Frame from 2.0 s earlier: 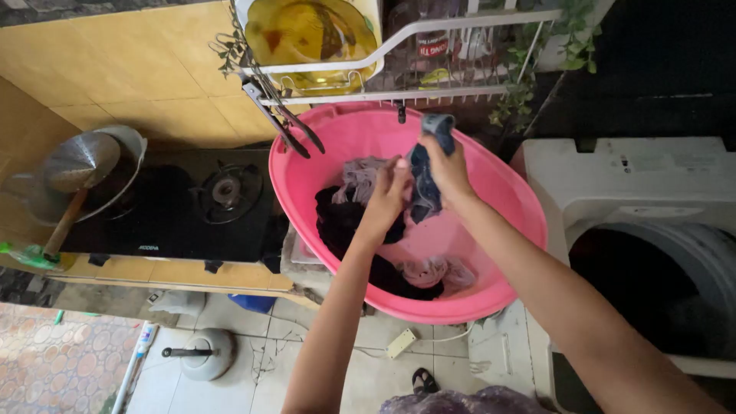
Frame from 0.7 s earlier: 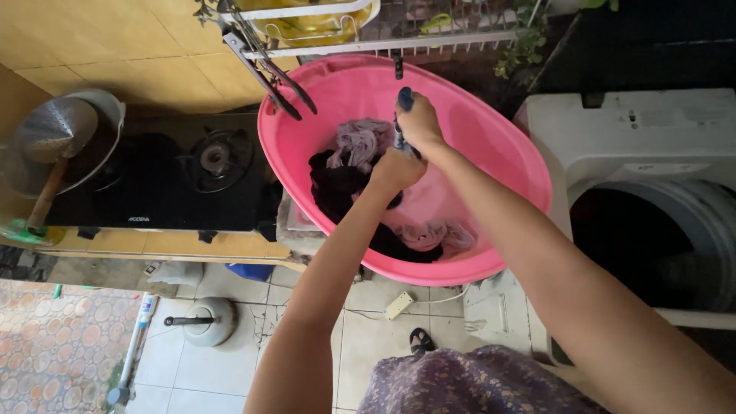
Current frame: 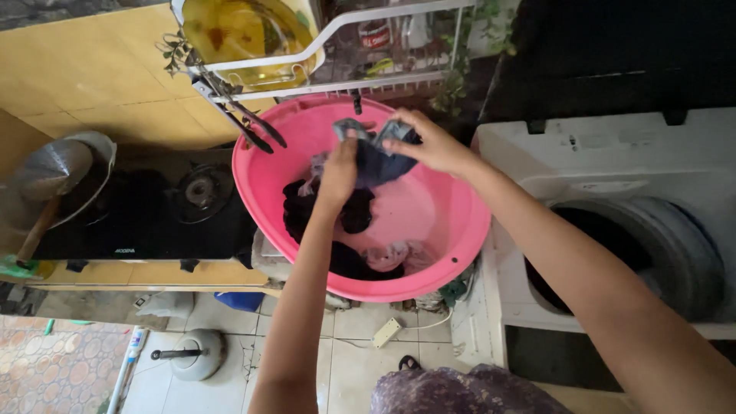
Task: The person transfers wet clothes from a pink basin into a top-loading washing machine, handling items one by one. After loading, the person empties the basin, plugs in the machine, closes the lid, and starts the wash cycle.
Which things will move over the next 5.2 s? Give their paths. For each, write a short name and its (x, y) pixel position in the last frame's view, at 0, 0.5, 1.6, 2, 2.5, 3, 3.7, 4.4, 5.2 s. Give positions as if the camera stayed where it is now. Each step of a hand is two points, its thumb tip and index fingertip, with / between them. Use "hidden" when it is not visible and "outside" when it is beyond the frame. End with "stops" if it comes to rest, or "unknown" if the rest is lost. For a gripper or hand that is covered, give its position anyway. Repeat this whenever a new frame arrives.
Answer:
blue briefs with gray waistband: (379, 155) (440, 166) (706, 193) (695, 200) (706, 243) (644, 260) (635, 237) (593, 280) hidden
left hand: (349, 153)/(354, 134) (371, 95)/(372, 84) (535, 176)/(543, 166) (564, 162)/(590, 135) (600, 215)/(565, 204) (549, 278)/(533, 270) (565, 288)/(569, 291) (544, 322)/(532, 298) (510, 254)/(510, 240)
right hand: (383, 143)/(386, 118) (476, 176)/(466, 134) outside outside outside outside/(733, 274) (711, 243)/(694, 246) (642, 246)/(624, 236) (542, 227)/(520, 222)

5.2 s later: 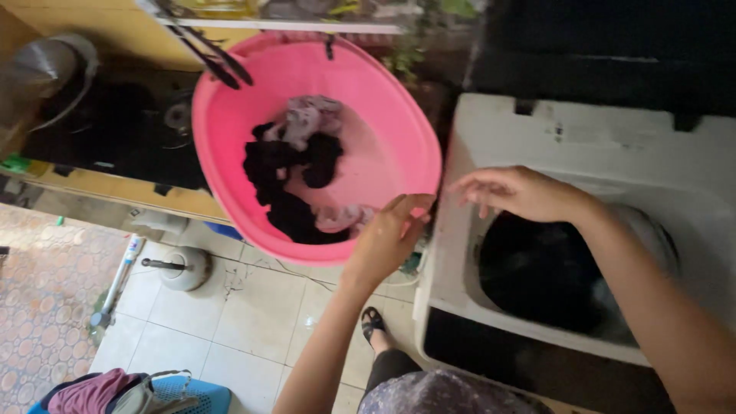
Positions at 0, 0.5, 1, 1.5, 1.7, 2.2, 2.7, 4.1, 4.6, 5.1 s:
small black garment: (321, 159) (320, 165) (309, 152) (340, 166) (357, 127) (348, 121) (315, 142) (454, 159) (599, 263) (633, 249)
left hand: (427, 222)/(433, 207) (305, 208)/(303, 193) (303, 205)/(303, 181) (351, 186)/(348, 143) (343, 146)/(335, 101) (316, 123)/(301, 94) (260, 164)/(282, 153) (433, 148)/(438, 124) (548, 207)/(599, 201) (556, 216)/(584, 199)
right hand: (470, 198)/(454, 190) (331, 181)/(317, 147) (321, 163)/(311, 143) (320, 143)/(304, 124) (373, 121)/(353, 56) (390, 66)/(383, 61) (313, 121)/(367, 46) (463, 142)/(469, 117) (674, 215)/(684, 210) (730, 221)/(735, 214)

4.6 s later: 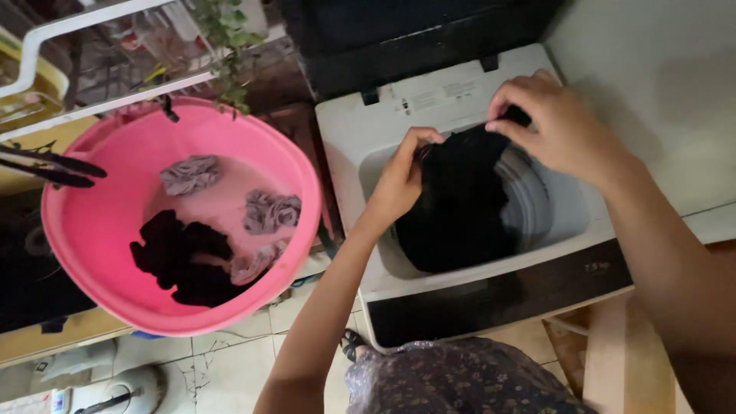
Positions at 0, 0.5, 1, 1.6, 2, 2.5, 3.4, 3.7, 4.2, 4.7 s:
small black garment: (460, 190) (474, 168) (490, 171) (475, 199) (468, 226) (478, 228) (455, 267) (456, 233) (449, 265) hidden
left hand: (412, 164)/(439, 142) (427, 169)/(436, 146) (390, 168)/(401, 151) (490, 168)/(485, 162) (399, 198)/(406, 183) (392, 201)/(409, 210) (403, 271)/(410, 265) (407, 224)/(404, 214) (413, 265)/(406, 255) (374, 222)/(387, 206)
right hand: (490, 129)/(495, 122) (511, 115)/(515, 109) (617, 79)/(626, 84) (491, 188)/(495, 180) (500, 238)/(470, 222) (548, 227)/(520, 203) (510, 271)/(489, 250) (496, 200)/(483, 187) (490, 267)/(477, 254) (402, 193)/(388, 184)

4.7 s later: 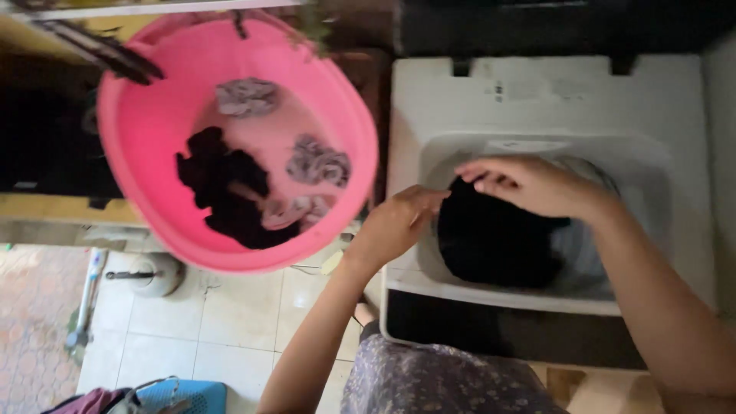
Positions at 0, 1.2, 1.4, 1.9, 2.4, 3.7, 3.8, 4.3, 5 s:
black shorts: (216, 173) (190, 159) (208, 161) (151, 144) (213, 129) (169, 131) (142, 139) (138, 137) (126, 172)
left hand: (432, 210)/(452, 197) (179, 207)/(164, 186) (182, 204)/(170, 183) (138, 191)/(94, 162) (205, 137)/(210, 129) (23, 126)/(46, 106) outside (5, 116)/outside (166, 137)/(143, 96)
right hand: (475, 189)/(458, 172) (230, 199)/(200, 162) (230, 195)/(228, 172) (166, 120)/(200, 75) (267, 88)/(279, 62) (282, 32)/(286, 23) (272, 37)/(279, 25) (256, 27)/(251, 2) (113, 99)/(81, 21)

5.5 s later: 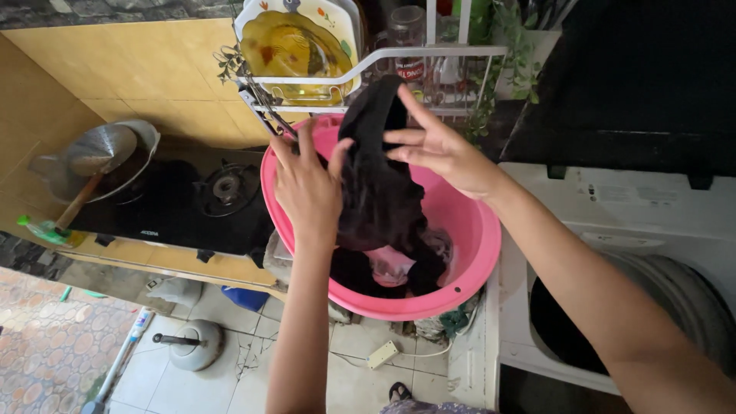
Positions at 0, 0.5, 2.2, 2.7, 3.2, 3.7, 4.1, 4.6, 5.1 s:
black shorts: (377, 184) (368, 194) outside outside (691, 315) (656, 363) (636, 341) (608, 369) (571, 388)
left hand: (351, 140)/(308, 125) (324, 145)/(304, 116) (601, 166)/(578, 159) outside (625, 258)/(619, 250) (591, 363)/(593, 356) (567, 325)/(572, 317) (539, 347)/(536, 342) (533, 391)/(518, 383)
right hand: (404, 154)/(403, 81) (385, 202)/(369, 157) unknown

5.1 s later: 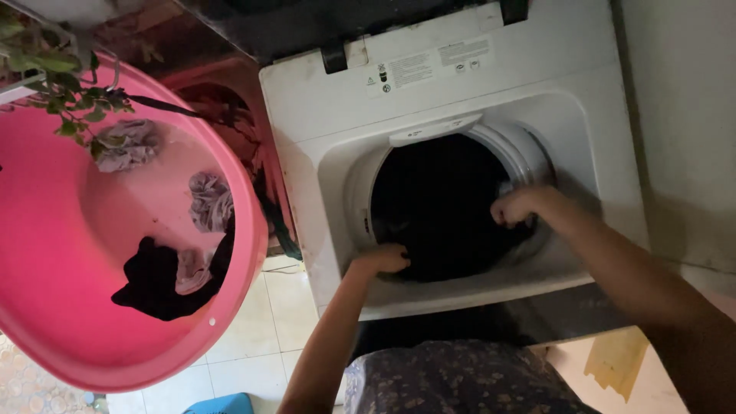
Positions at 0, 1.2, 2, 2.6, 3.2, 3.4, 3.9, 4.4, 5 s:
lavender-gray cloth: (210, 201) (210, 201) (240, 168) (176, 188) outside (29, 240) (11, 251) (61, 223) (150, 178)
lavender-gray cloth: (127, 145) (127, 145) (127, 145) (110, 182) outside outside outside (10, 229) (119, 179)
left hand: (413, 258)/(406, 248) (137, 306)/(140, 282) (117, 261)/(113, 242) (119, 260)/(113, 242) outside/(54, 188) (29, 191)/(76, 184) outside/(27, 189) (95, 199)/(101, 172) (185, 190)/(189, 166)
right hand: (509, 223)/(499, 220) (242, 198)/(231, 188) (213, 159)/(202, 143) (156, 189)/(153, 172) outside outside outside outside (99, 157)/(114, 158)

